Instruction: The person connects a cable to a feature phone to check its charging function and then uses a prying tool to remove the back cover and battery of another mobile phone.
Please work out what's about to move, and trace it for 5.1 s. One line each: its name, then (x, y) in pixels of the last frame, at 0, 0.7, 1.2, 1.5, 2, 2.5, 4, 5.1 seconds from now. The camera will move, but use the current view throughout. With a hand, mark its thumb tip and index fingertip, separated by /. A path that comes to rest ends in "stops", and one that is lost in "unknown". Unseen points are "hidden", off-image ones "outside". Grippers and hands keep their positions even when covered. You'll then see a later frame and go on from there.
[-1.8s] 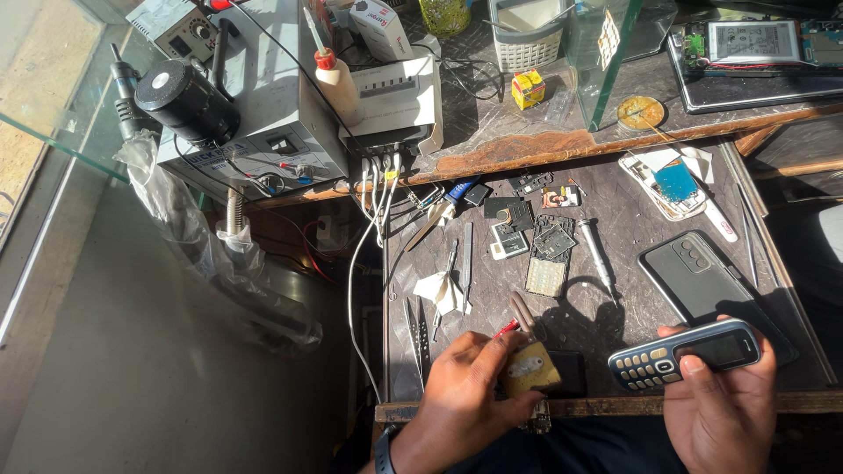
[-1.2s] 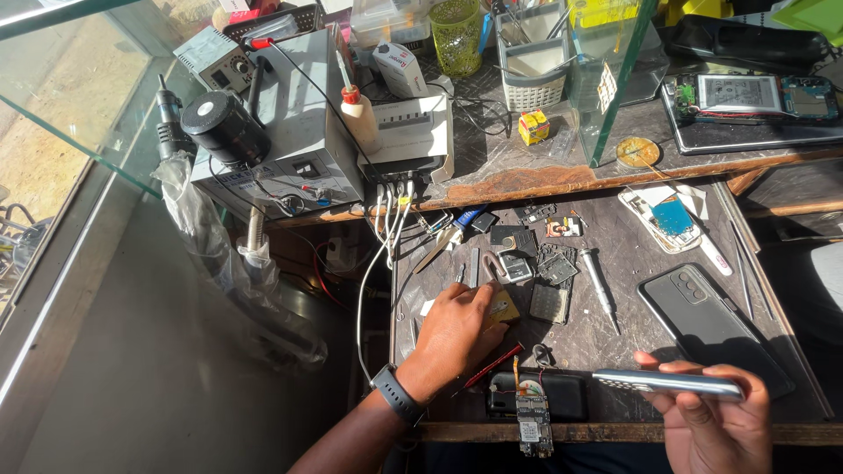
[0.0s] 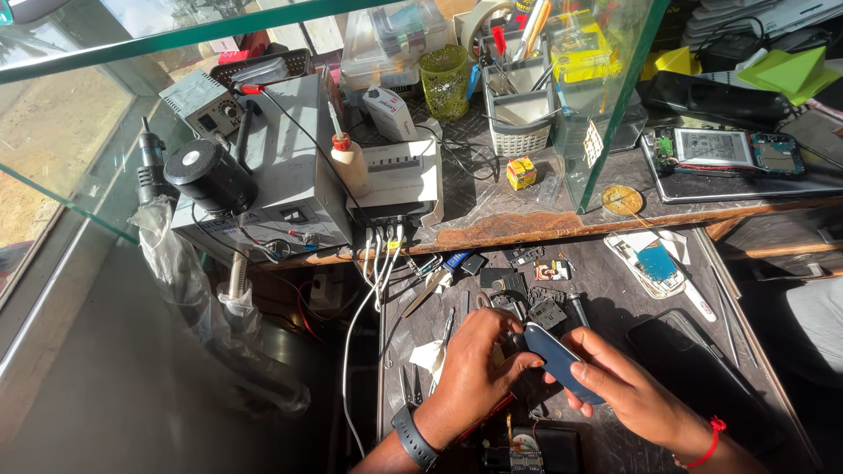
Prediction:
keypad feature phone: (562, 362) (565, 367) (543, 343) (559, 381) (567, 386) (570, 387) (553, 378) (559, 372)
dark blue phone back cover: (564, 365) (564, 374) (546, 348) (562, 383) (573, 385) (575, 387) (552, 380) (559, 375)
left hand: (540, 365)/(516, 332) (533, 365)/(526, 335) (529, 377)/(523, 370) (525, 379)/(517, 345) (547, 398)/(529, 370) (551, 403)/(534, 359) (557, 396)/(521, 365) (557, 391)/(541, 349)

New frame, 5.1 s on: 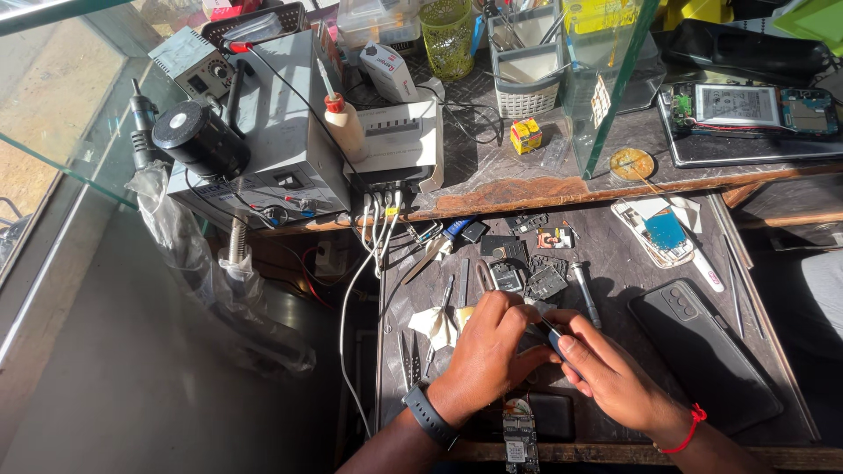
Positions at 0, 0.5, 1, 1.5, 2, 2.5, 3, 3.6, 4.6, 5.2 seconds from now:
keypad feature phone: (553, 340) (542, 342) (544, 345) (558, 348) (622, 295) (590, 322) (568, 319) (564, 332) stops
dark blue phone back cover: (555, 342) (541, 343) (542, 347) (560, 357) (586, 373) (611, 381) stops
gray and white phone battery: hidden hidden hidden hidden (619, 287) (579, 327) (572, 328) (567, 340) (574, 336) (566, 336)
left hand: (549, 358)/(534, 316) (543, 363)/(520, 334) (542, 366)/(523, 336) (544, 365)/(525, 337) (546, 378)/(578, 367) (552, 335)/(539, 291) (571, 356)/(553, 305) (577, 376)/(551, 326) (581, 381)/(550, 315) (589, 391)/(558, 349)
right hand: (565, 337)/(540, 322) (555, 345)/(534, 328) (556, 344)/(534, 329) (569, 333)/(543, 328) (638, 308)/(608, 279) (606, 330)/(591, 313) (594, 331)/(562, 330) (584, 337)/(559, 328) (584, 334)/(558, 334) (580, 335)/(561, 339)

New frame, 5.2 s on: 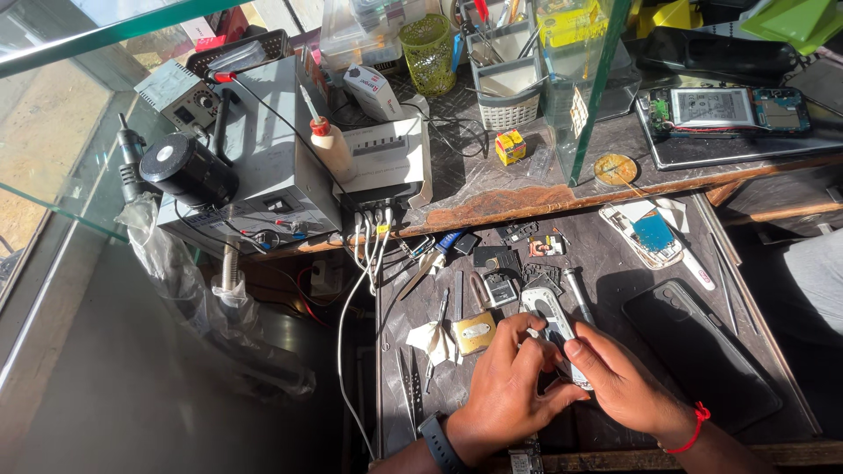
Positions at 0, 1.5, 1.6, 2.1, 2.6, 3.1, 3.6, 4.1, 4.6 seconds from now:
keypad feature phone: (557, 336) (552, 345) (551, 346) (598, 304) (618, 304) (630, 308) stops
gray and white phone battery: (560, 345) (553, 354) (553, 355) (541, 345) (548, 349) (573, 368) (577, 383) stops
left hand: (584, 398)/(552, 358) (581, 400)/(540, 332) (581, 398)/(540, 332) (527, 334)/(532, 336) (539, 339)/(538, 334) (560, 366)/(562, 338) (534, 339)/(534, 324) (453, 258)/(471, 230) (475, 274)/(476, 252)
right hand: (574, 343)/(556, 347) (566, 346)/(545, 349) (569, 346)/(543, 342) (631, 305)/(589, 301) (654, 304)/(600, 298) (670, 311)/(612, 295) (674, 309)/(614, 294) (656, 317)/(618, 294) (658, 318)/(617, 297)

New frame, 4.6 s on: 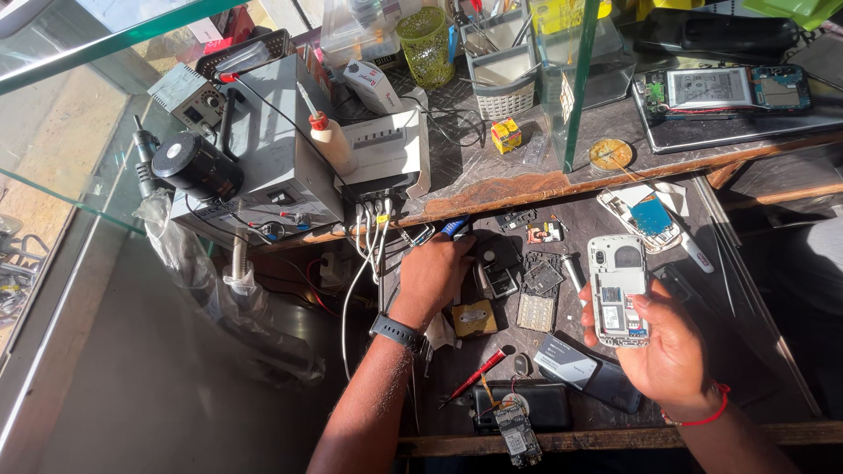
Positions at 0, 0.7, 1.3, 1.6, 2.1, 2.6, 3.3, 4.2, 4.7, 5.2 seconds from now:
keypad feature phone: (619, 290) (619, 292) (611, 293) (612, 298) (592, 300) (582, 304) (553, 312) stops
black phone battery: (485, 238) (480, 244) (513, 311) (517, 343) (503, 311) (529, 309) (557, 324) stops
left hand: (470, 260)/(471, 239) (476, 255)/(470, 239) (501, 313)/(510, 307) (502, 344)/(516, 336) (508, 329)/(495, 287) (523, 312)/(530, 287) (552, 330)/(543, 297) stops
right hand: (644, 298)/(605, 280) (641, 299)/(603, 282) (634, 300)/(598, 281) (632, 304)/(597, 286) (618, 306)/(583, 287) (617, 302)/(570, 290) (579, 370)/(556, 290) (576, 375)/(568, 292) stops

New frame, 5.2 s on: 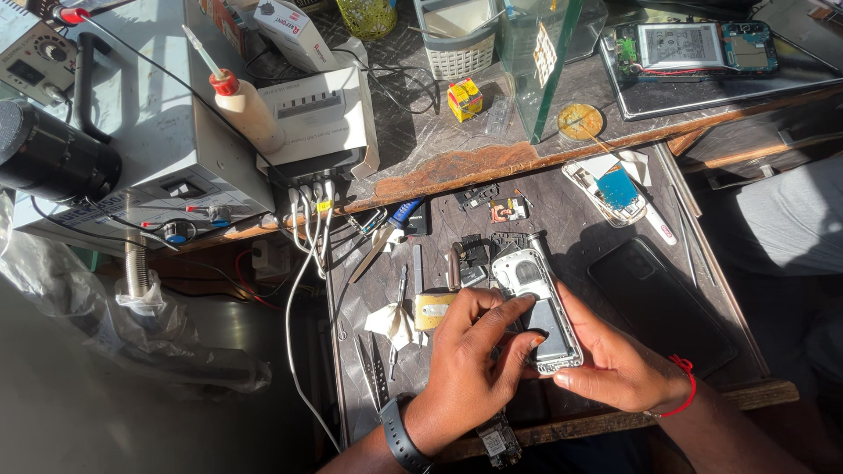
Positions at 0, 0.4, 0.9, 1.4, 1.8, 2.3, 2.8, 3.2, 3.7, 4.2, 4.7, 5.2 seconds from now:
keypad feature phone: (537, 309) (538, 311) (545, 305) (537, 319) (487, 307) (431, 314) (458, 328) (477, 341) (490, 342) (494, 346) stops
left hand: (537, 340)/(527, 300) (536, 341)/(526, 301) (559, 384)/(529, 296) (566, 373)/(512, 296) (473, 389)/(493, 304) (375, 428)/(431, 311) (413, 452)/(451, 317) (444, 462)/(479, 332) (459, 469)/(492, 333) outside/(497, 335) outside/(500, 337) outside/(500, 338)
right hand: (565, 375)/(546, 282) (565, 375)/(547, 283) (579, 366)/(546, 276) (586, 373)/(535, 290) (553, 338)/(508, 306) (464, 343)/(453, 309) (490, 349)/(466, 307) (498, 357)/(478, 317) (509, 356)/(492, 322) (511, 360)/(490, 324) stops

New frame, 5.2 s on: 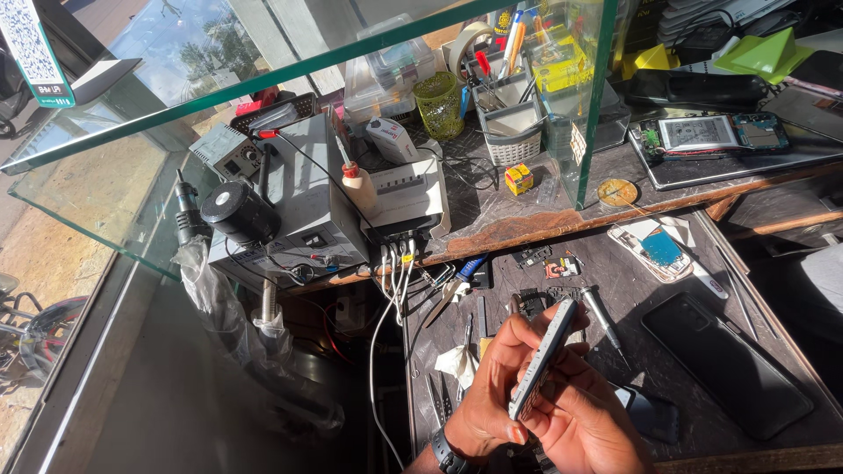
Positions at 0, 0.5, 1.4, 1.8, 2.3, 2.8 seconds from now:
keypad feature phone: (543, 358) (544, 363) (571, 369) (585, 378) (592, 369) (629, 333)
left hand: (522, 432)/(546, 339) (521, 434)/(546, 346) (550, 435)/(563, 356) (562, 447)/(577, 364) (571, 448)/(586, 353) (550, 346)/(537, 308)
right hand: (557, 380)/(538, 352) (561, 388)/(537, 346) (581, 394)/(560, 357) (594, 386)/(577, 372) (597, 371)/(587, 365) (632, 335)/(628, 327)

